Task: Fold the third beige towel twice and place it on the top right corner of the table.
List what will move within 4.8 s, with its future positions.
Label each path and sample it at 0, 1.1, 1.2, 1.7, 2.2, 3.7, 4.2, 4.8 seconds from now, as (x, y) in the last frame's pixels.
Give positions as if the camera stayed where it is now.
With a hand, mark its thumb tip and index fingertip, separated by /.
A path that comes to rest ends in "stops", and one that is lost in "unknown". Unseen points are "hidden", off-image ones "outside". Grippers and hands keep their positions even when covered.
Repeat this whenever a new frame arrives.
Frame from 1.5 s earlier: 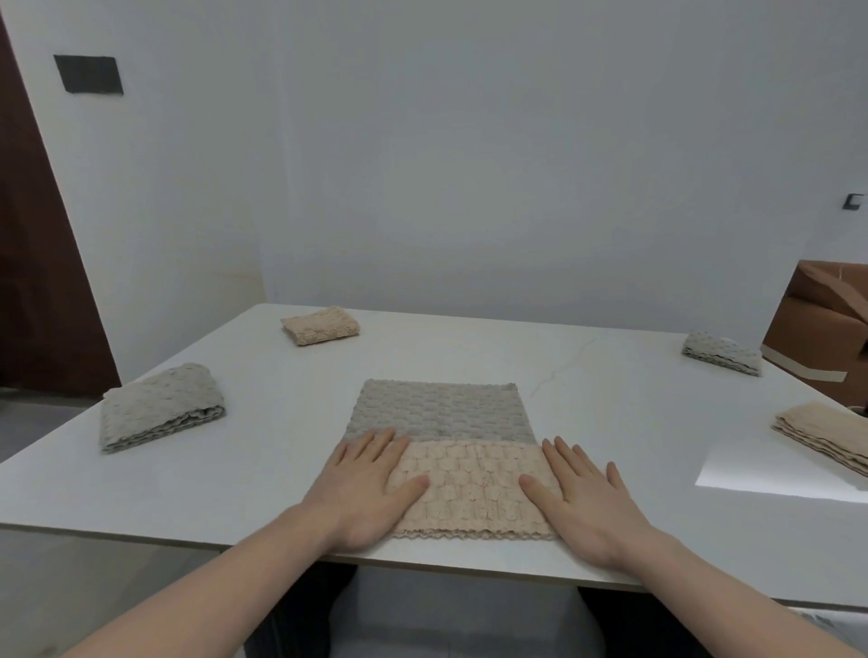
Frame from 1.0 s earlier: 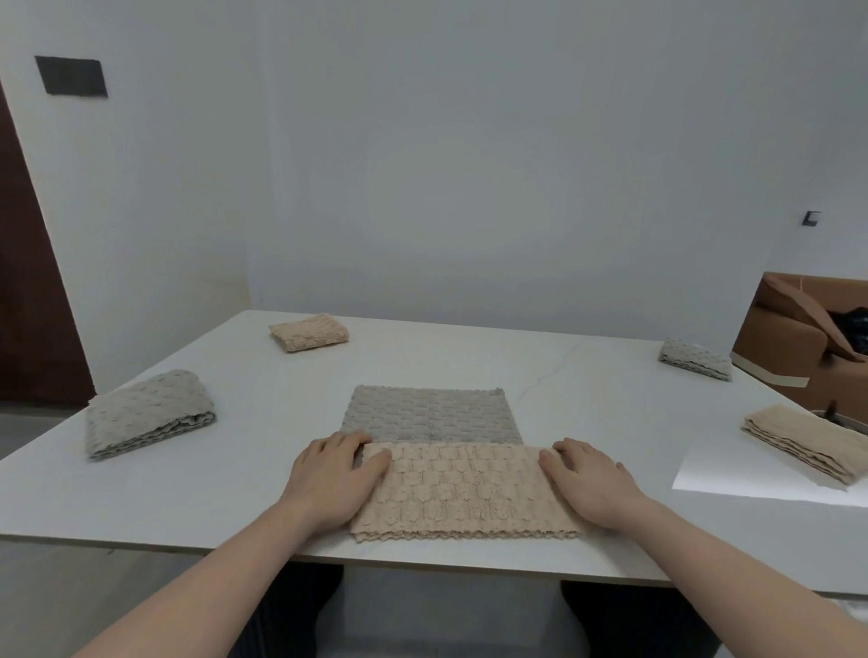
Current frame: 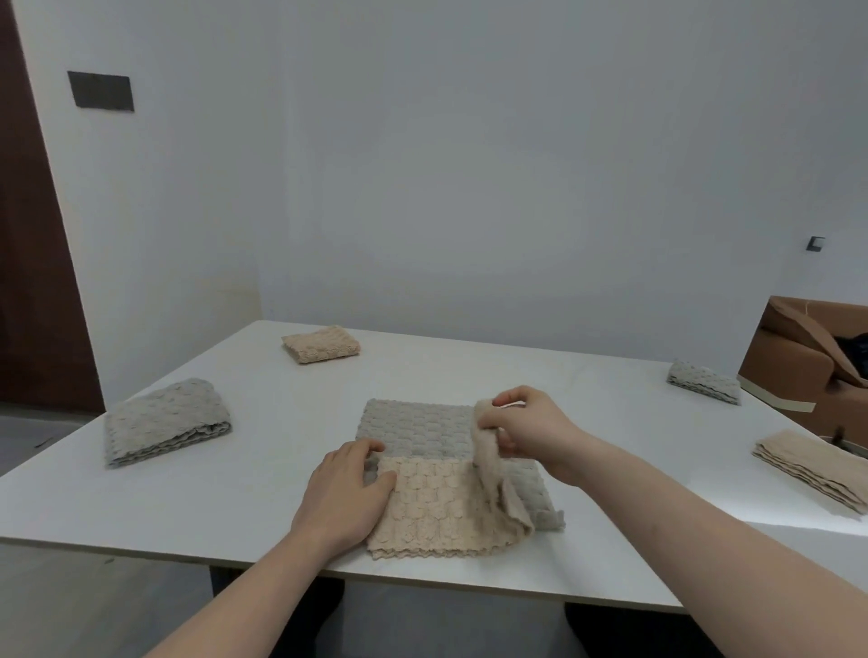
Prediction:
beige textured towel: (450, 499) (417, 498) (415, 501) (423, 503) (434, 505) (430, 483) (473, 392) (568, 308)
left hand: (390, 468)/(386, 444) (388, 465)/(384, 490) (383, 471)/(371, 491) (411, 486)/(411, 447) (409, 493)/(397, 450) (396, 503)/(386, 498) (436, 417)/(429, 426) (520, 336)/(521, 335)
right hand: (483, 423)/(492, 407) (439, 476)/(428, 447) (435, 477)/(423, 448) (435, 486)/(434, 448) (458, 504)/(471, 461) (462, 504)/(468, 480) (506, 426)/(503, 414) (599, 323)/(599, 324)

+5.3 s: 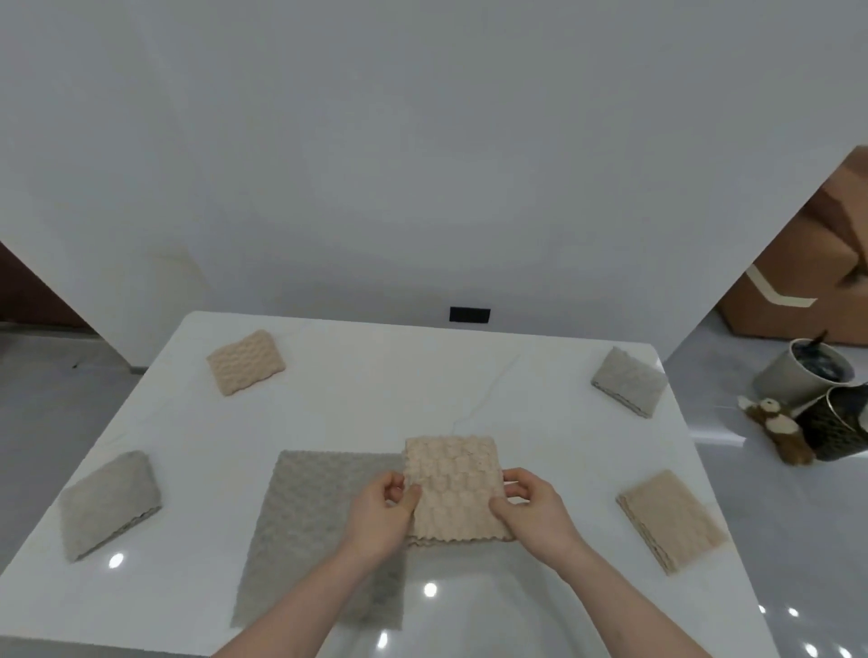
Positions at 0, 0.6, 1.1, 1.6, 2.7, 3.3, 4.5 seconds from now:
beige textured towel: (456, 490) (552, 497) (611, 489) (665, 460) (503, 347) (481, 354) (480, 354)
left hand: (416, 489)/(409, 503) (528, 513)/(529, 516) (591, 507)/(590, 509) (675, 486)/(666, 486) (519, 351)/(507, 347) (501, 372)/(478, 366) (640, 553)/(591, 522)
right hand: (495, 502)/(490, 485) (602, 492)/(597, 479) (663, 484)/(656, 473) (710, 439)/(700, 431) (521, 331)/(515, 329) (511, 346)/(492, 330) (689, 475)/(651, 438)

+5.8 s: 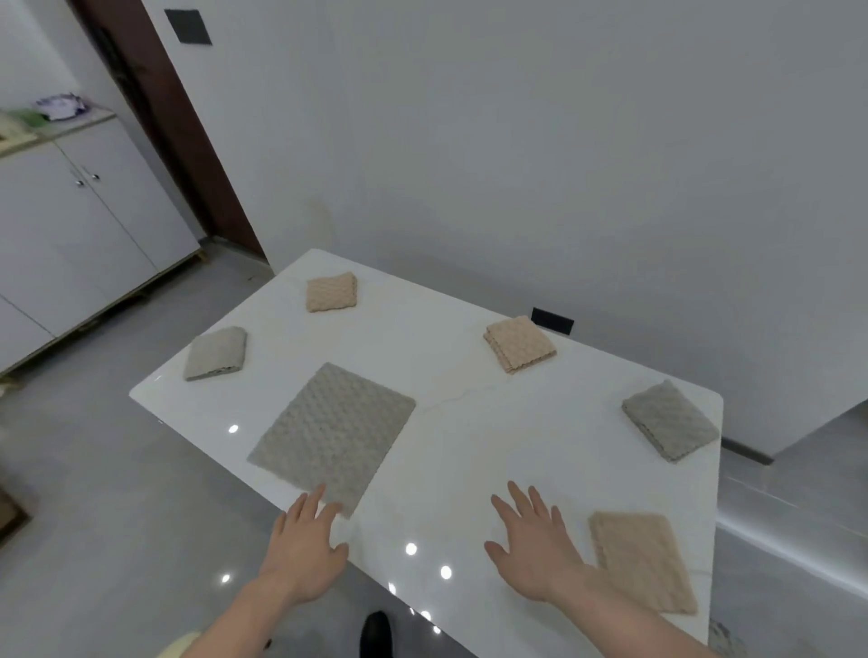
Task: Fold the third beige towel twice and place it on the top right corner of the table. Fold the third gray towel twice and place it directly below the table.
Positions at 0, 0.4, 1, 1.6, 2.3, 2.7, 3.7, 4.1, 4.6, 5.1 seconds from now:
gray textured towel: (335, 434) (332, 433) (331, 433) (261, 450) (249, 398) (247, 413) (350, 440) (375, 429) (350, 424) (331, 446)
left hand: (345, 536)/(341, 496) (270, 482)/(281, 467) (254, 461)/(269, 458) (241, 385)/(249, 389) (218, 349)/(214, 347) (201, 344)/(195, 352) (349, 367)/(341, 372) (349, 357)/(347, 362) (305, 367)/(306, 369) (277, 419)/(276, 422)
right hand: (491, 533)/(498, 487) (408, 498)/(430, 468) (364, 508)/(395, 478) (250, 458)/(304, 421) (269, 408)/(262, 401) (240, 427)/(248, 426) (399, 401)/(398, 405) (407, 395)/(405, 400) (386, 418)/(378, 418) (362, 477)/(352, 475)

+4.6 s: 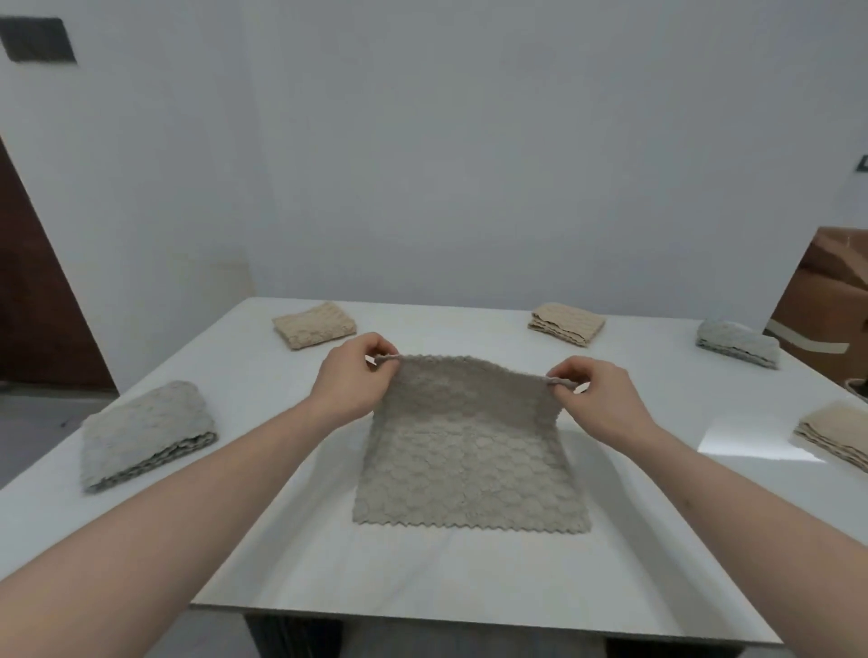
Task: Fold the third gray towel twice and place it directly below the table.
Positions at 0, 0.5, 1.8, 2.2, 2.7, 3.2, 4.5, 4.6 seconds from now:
gray textured towel: (469, 445) (477, 478) (476, 473) (475, 450) (471, 447) (463, 447) (449, 443) (443, 441)
left hand: (395, 358)/(397, 361) (381, 451)/(384, 455) (469, 467)/(466, 432) (468, 441)/(465, 408) (455, 439)/(439, 404) (390, 440)/(380, 405) (387, 438)/(377, 404) (381, 436)/(376, 403)
right hand: (555, 385)/(548, 386) (579, 478)/(568, 477) (495, 466)/(503, 429) (495, 440)/(499, 408) (494, 438)/(504, 405) (532, 443)/(558, 413) (501, 392)/(508, 399) (480, 380)/(488, 390)

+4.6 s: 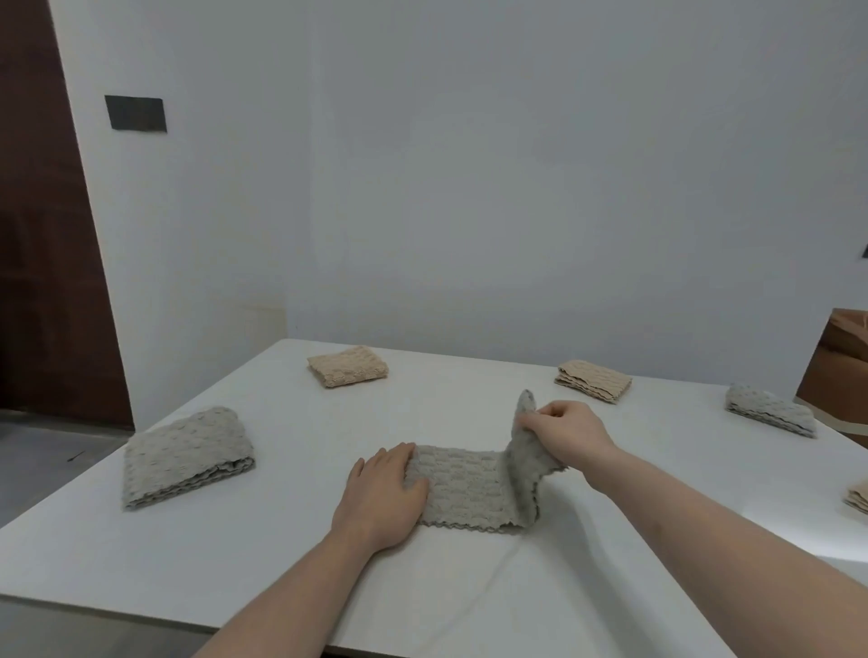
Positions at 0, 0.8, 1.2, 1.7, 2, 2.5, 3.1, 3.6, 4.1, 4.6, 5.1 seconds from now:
gray textured towel: (481, 482) (445, 482) (441, 482) (443, 484) (447, 486) (449, 484) (454, 487) (454, 487) (451, 489) (448, 492) (460, 468)
left hand: (419, 473)/(412, 440) (423, 456)/(415, 485) (417, 480)/(408, 495) (422, 480)/(438, 437) (437, 462)/(431, 438) (422, 479)/(415, 448) (416, 481)/(413, 449) (404, 504)/(420, 480) (408, 470)/(406, 485) (426, 467)/(410, 437) (438, 439)/(423, 448)
right hand: (522, 420)/(529, 431) (461, 450)/(450, 444) (456, 469)/(461, 439) (458, 478)/(464, 446) (459, 478)/(466, 446) (467, 488)/(486, 452) (471, 493)/(491, 459) (486, 515)/(496, 486) (489, 484)/(494, 464) (477, 470)/(488, 433) (484, 466)/(486, 456)

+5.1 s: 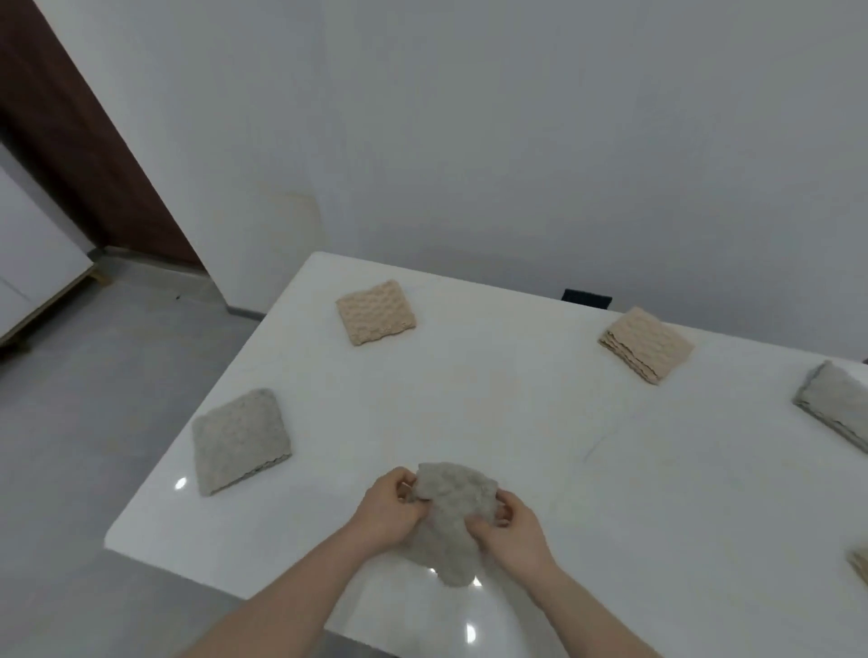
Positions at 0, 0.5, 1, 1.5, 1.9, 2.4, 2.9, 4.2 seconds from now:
gray textured towel: (452, 518) (477, 596) (629, 623) (667, 648) (630, 643) (641, 646) (616, 636) (616, 636)
tan folded towel: (860, 563) (860, 563) (860, 563) (860, 563) (860, 563) (860, 563) (860, 563) outside
left hand: (432, 506)/(421, 498) (451, 599)/(445, 577) (609, 630)/(604, 616) (664, 649)/outside (627, 649)/outside outside/(636, 655) (806, 642)/(755, 590) outside
right hand: (471, 530)/(480, 501) (515, 589)/(514, 574) (682, 607)/(681, 593) (723, 634)/(720, 626) (681, 622)/(669, 608) (736, 648)/(721, 601) outside outside

